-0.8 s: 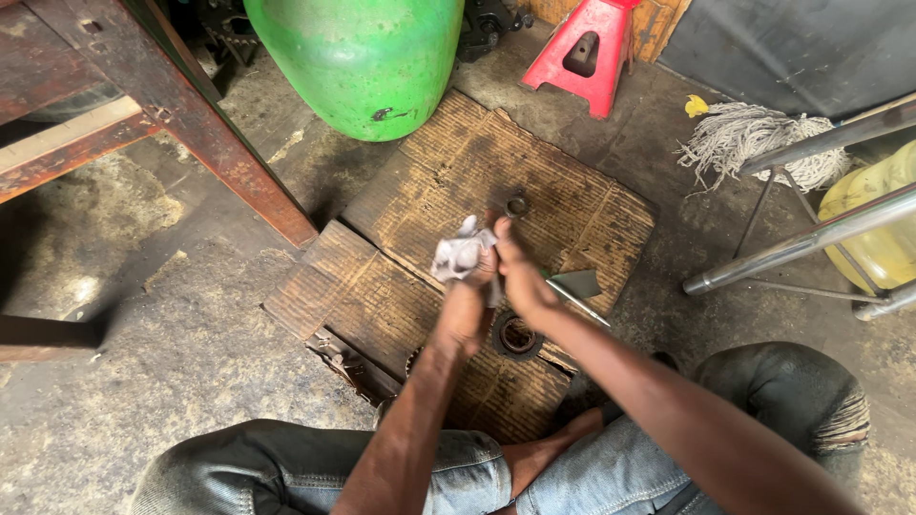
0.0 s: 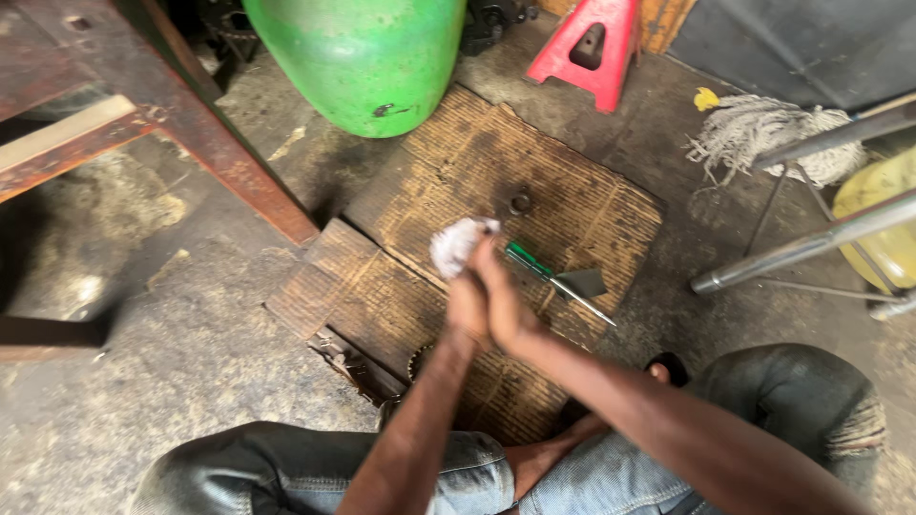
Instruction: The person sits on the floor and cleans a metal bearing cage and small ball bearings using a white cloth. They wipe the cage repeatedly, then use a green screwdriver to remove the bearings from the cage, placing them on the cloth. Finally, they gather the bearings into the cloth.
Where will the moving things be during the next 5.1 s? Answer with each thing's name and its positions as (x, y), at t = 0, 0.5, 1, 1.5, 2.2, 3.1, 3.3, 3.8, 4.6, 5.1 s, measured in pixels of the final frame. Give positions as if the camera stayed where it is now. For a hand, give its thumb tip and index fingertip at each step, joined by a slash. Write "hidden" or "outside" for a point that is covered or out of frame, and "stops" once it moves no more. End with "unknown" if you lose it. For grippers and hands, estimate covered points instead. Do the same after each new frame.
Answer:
white cloth: (459, 246) (403, 247) (414, 244) (412, 250) (426, 247) (450, 244) (473, 226) (461, 269) (446, 259) (457, 223)
left hand: (473, 246)/(495, 237) (420, 232)/(438, 228) (422, 226)/(462, 225) (421, 231)/(461, 237) (464, 251)/(474, 256) (468, 235)/(504, 232) (454, 237)/(501, 240) (444, 243)/(479, 232) (438, 228)/(490, 237) (443, 220)/(484, 215)
right hand: (492, 245)/(475, 233) (434, 306)/(446, 264) (458, 296)/(440, 271) (474, 284)/(480, 274) (475, 287)/(492, 271) (508, 226)/(479, 236) (501, 231)/(477, 233) (497, 232)/(477, 232) (483, 242)/(458, 234) (486, 231)/(475, 205)

